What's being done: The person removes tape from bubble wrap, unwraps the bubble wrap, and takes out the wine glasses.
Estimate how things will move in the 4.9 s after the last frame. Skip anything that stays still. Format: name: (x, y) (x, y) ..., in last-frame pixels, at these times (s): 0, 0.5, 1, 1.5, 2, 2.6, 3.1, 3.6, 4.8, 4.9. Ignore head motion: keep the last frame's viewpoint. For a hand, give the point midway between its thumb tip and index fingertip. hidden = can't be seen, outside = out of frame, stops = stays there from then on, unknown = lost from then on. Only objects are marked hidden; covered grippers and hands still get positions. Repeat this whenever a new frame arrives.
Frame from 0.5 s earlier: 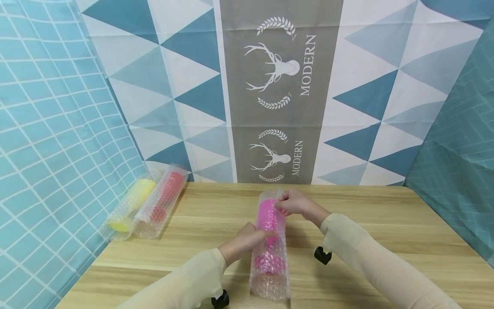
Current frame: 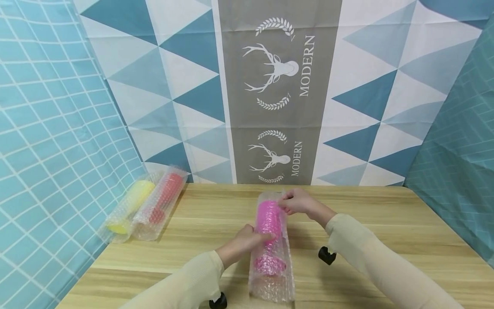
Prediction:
pink plastic wine glass: (269, 231) (270, 230) (270, 229) (272, 227) (276, 227) (281, 226) (281, 225) (280, 225) (276, 224) (276, 224)
clear bubble wrap sheet: (271, 246) (274, 246) (279, 245) (285, 245) (290, 245) (295, 244) (296, 244) (293, 245) (290, 244) (289, 244)
left hand: (265, 240) (263, 239) (263, 237) (266, 237) (271, 236) (276, 234) (270, 233) (264, 220) (271, 237) (268, 236)
right hand: (276, 207) (288, 206) (304, 208) (322, 216) (310, 209) (305, 242) (310, 250) stops

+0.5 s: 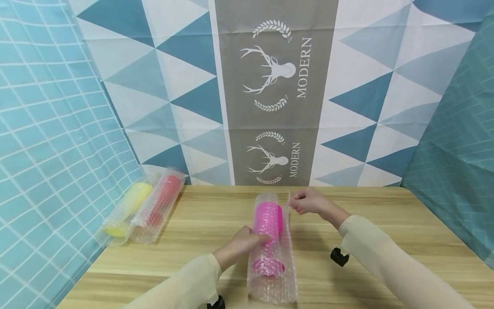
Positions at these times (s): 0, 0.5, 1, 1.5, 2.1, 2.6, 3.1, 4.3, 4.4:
pink plastic wine glass: (269, 232) (269, 230) (271, 229) (275, 228) (279, 227) (280, 227) (279, 226) (274, 226) (274, 226)
clear bubble wrap sheet: (272, 248) (277, 247) (284, 247) (288, 247) (294, 246) (294, 246) (292, 246) (289, 246) (288, 246)
left hand: (262, 241) (262, 239) (265, 239) (270, 238) (274, 236) (269, 234) (262, 222) (270, 239) (267, 238)
right hand: (287, 208) (303, 210) (320, 217) (308, 210) (303, 243) (308, 252) stops

